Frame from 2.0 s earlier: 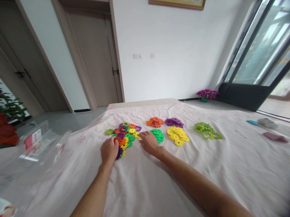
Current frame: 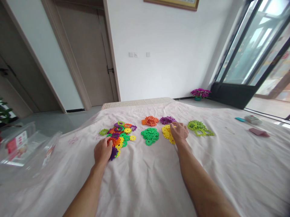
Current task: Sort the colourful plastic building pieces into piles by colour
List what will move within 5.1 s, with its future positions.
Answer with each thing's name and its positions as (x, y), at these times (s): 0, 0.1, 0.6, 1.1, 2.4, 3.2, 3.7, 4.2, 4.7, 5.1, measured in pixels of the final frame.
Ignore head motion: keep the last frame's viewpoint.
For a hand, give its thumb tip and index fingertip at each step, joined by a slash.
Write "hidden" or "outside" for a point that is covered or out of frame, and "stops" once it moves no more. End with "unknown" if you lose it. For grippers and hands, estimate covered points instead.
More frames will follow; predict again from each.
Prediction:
purple square piece: (113, 154) (113, 154) (113, 154) (113, 154) (113, 154) (125, 162) (126, 149) (126, 149) (129, 149) (155, 123)
left hand: (110, 141)/(110, 138) (110, 141)/(110, 138) (111, 141)/(111, 137) (118, 142)/(114, 136) (136, 133)/(137, 128) (124, 169)/(124, 151) (119, 138)/(117, 131) (111, 138)/(111, 134) (104, 140)/(105, 137) (106, 141)/(107, 138)
right hand: (172, 124)/(173, 123) (166, 126)/(168, 123) (161, 127)/(162, 124) (132, 144)/(130, 141) (141, 140)/(138, 141) (140, 142)/(136, 141) (137, 143)/(131, 137) (135, 144)/(132, 141) (129, 150)/(130, 149) (157, 125)/(156, 129)

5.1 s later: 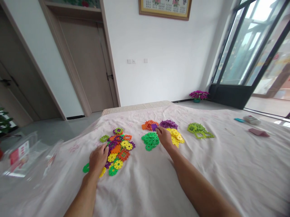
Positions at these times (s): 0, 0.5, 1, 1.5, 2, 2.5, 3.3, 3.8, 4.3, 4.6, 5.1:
purple square piece: (154, 127) (164, 126) hidden hidden hidden hidden hidden hidden hidden hidden hidden
purple snowflake disc: (132, 145) (132, 145) (132, 145) (132, 149) (130, 150) (146, 133) (171, 122) hidden hidden hidden hidden
yellow snowflake disc: (129, 146) (129, 146) (129, 146) (129, 153) (133, 144) stops
right hand: (157, 129)/(156, 134) (166, 127)/(166, 123) (137, 148)/(133, 145) (131, 154)/(130, 149) (134, 150)/(133, 150) (151, 131)/(148, 130) (174, 122)/(173, 120) (166, 126)/(172, 122) (168, 124)/(173, 121) (171, 120)/(175, 119) unknown

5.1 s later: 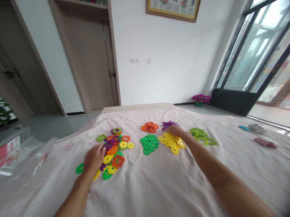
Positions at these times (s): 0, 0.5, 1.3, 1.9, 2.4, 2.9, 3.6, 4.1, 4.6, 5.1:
yellow snowflake disc: (130, 146) (130, 146) (130, 146) (130, 146) (129, 146) (157, 133) (162, 138) hidden hidden hidden
green round gear piece: (80, 169) (80, 169) (80, 169) (80, 169) (80, 169) (80, 169) (80, 169) (80, 169) (90, 165) (100, 162)

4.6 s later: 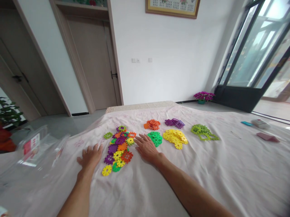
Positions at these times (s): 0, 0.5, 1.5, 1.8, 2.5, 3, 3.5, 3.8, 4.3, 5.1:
yellow snowflake disc: (130, 141) (132, 145) (155, 132) (162, 129) hidden hidden hidden hidden hidden hidden
green round gear piece: (100, 159) (109, 156) (110, 157) (110, 157) (110, 157) hidden hidden hidden hidden hidden
right hand: (137, 148)/(133, 141) (133, 149)/(132, 145) (157, 130)/(154, 129) (165, 129)/(162, 126) (174, 130)/(172, 128) (139, 147)/(134, 145) (135, 150)/(132, 149) (136, 150)/(134, 149) (137, 149)/(136, 149) (137, 149)/(136, 149)

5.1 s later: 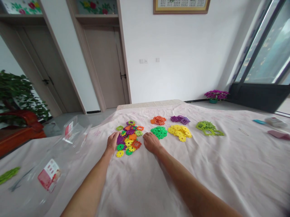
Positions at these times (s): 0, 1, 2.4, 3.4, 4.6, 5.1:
orange square lattice piece: (136, 144) (136, 144) (136, 144) (139, 140) (144, 137) (143, 138)
lime green ring gear: (131, 123) (129, 123) (126, 133) stops
left hand: (118, 133)/(121, 133) (135, 125)/(133, 123) (119, 135)/(121, 134) (121, 136)/(121, 134) stops

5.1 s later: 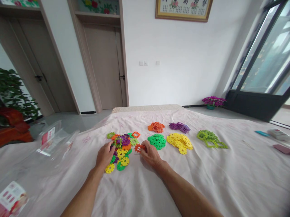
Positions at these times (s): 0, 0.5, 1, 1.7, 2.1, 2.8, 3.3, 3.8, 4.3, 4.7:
orange square lattice piece: (139, 148) (140, 149) (141, 145) (144, 139) (157, 127) (154, 127) hidden hidden hidden hidden
orange square frame piece: (136, 134) (136, 134) (136, 134) (136, 134) (136, 134) (136, 134) (136, 134) (137, 132) (141, 134) (146, 130)
right hand: (144, 151)/(143, 150) (144, 152)/(143, 150) (144, 149)/(142, 146) (147, 141)/(146, 142) (158, 129)/(159, 126) (156, 133)/(152, 131) (145, 136)/(141, 132) (141, 134)/(141, 135) (143, 136)/(140, 133) (147, 137)/(144, 136)

